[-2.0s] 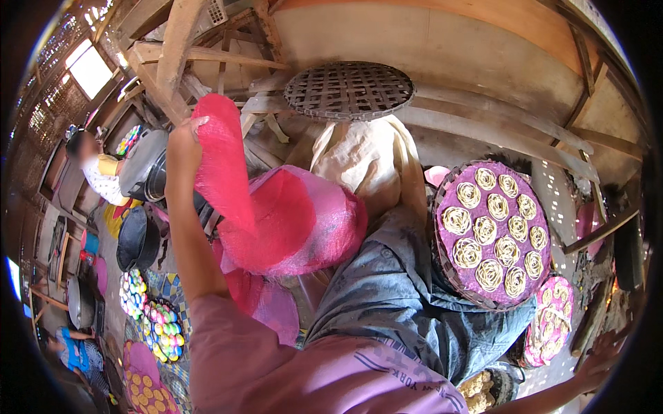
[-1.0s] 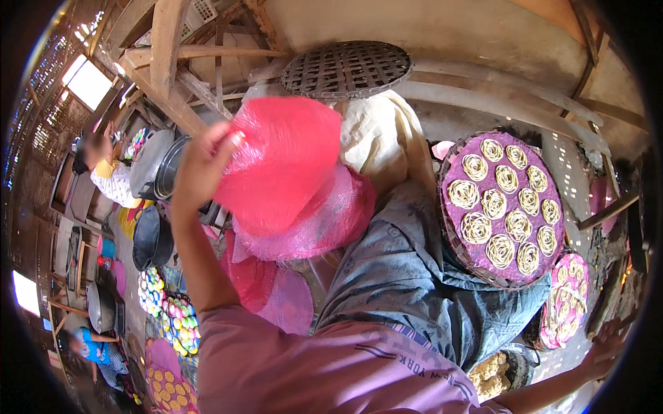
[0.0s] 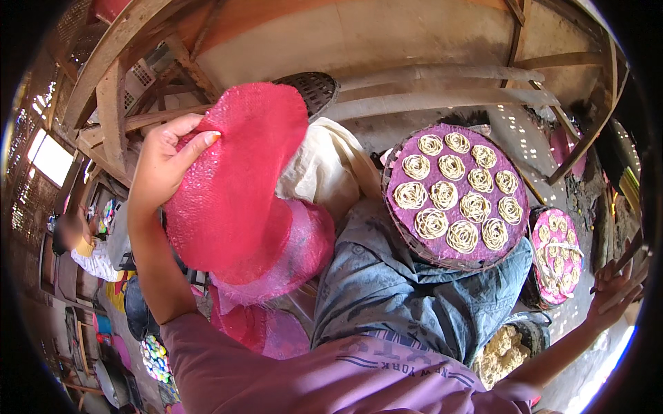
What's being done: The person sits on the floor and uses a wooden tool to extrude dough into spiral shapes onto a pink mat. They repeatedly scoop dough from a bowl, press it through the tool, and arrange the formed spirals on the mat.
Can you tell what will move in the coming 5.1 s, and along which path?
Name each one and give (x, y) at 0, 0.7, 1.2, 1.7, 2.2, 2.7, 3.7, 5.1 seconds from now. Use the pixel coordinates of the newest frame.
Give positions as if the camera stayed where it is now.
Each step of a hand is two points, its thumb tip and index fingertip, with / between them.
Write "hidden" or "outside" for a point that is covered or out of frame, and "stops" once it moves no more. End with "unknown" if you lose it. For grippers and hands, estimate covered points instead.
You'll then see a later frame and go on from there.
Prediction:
round pink mesh mat: (236, 176) (316, 129) (487, 145) (452, 196) (457, 195) stops
wooden dough press: (625, 264) hidden hidden hidden hidden (634, 237) (432, 164) (438, 162)
left hand: (212, 137)/(218, 135) (296, 49)/(303, 39) (461, 56)/(460, 63) (418, 138)/(416, 139) (433, 136)/(435, 113) (486, 225)/(493, 202) (340, 96)/(357, 106) (339, 111)/(351, 126)

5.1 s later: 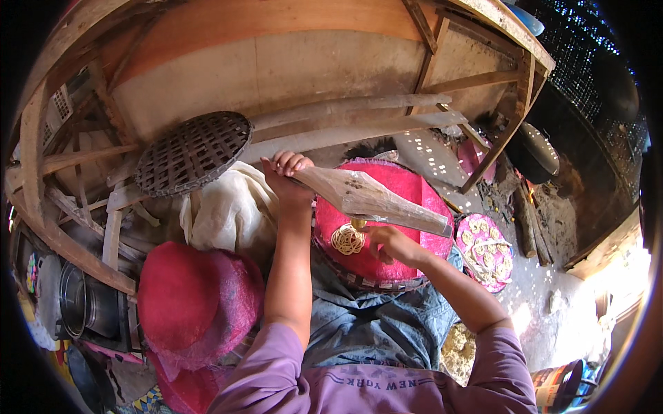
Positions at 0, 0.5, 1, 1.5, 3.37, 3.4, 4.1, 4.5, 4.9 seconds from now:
wooden dough press: (360, 196) (354, 176) (353, 168) (362, 175) (310, 264) (308, 264) (344, 271) (338, 270) (379, 275)
left hand: (258, 154)/(271, 169) (255, 124)/(278, 142) (257, 129)/(278, 140) (274, 130)/(293, 145) (293, 277)/(289, 264) (291, 275)/(286, 262) (302, 266)/(300, 254) (307, 268)/(305, 257) (342, 263)/(342, 252)
right hand: (370, 244)/(357, 235) (393, 172)/(389, 211) (377, 160)/(391, 197) (383, 173)/(397, 202) (370, 345)/(365, 276) (379, 356)/(373, 294) (377, 348)/(378, 281) (418, 335)/(416, 261) (427, 281)/(416, 208)

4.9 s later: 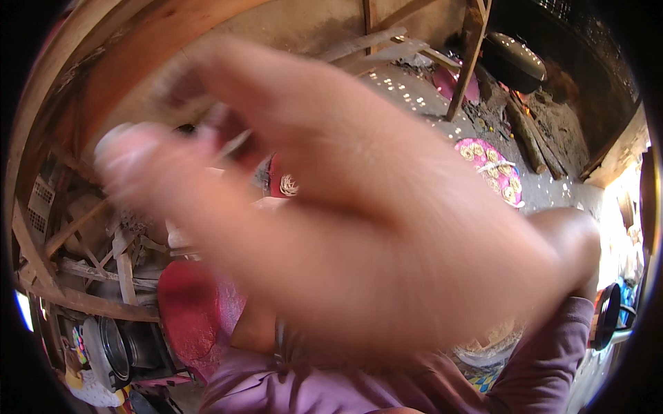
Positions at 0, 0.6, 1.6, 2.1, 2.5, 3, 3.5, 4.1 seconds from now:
wooden dough press: (303, 251) (375, 244) (511, 171) (524, 171) (518, 219) (516, 244) (516, 233) (518, 240)
metal spoon: hidden hidden (462, 315) (451, 315) (462, 311) (534, 313) (547, 303) (545, 292)
left hand: (299, 238)/(296, 226) (391, 241)/(394, 245) (517, 190)/(513, 174) (526, 186)/(524, 163) (527, 232)/(537, 217) (526, 254)/(529, 246) (526, 243)/(527, 230) (535, 251)/(534, 237)
right hand: (306, 262)/(279, 174) (373, 246)/(338, 159) (462, 318)/(466, 327) (452, 326)/(450, 328) (464, 321)/(463, 321) (539, 332)/(533, 324) (549, 339)/(554, 326) (546, 323)/(550, 308)

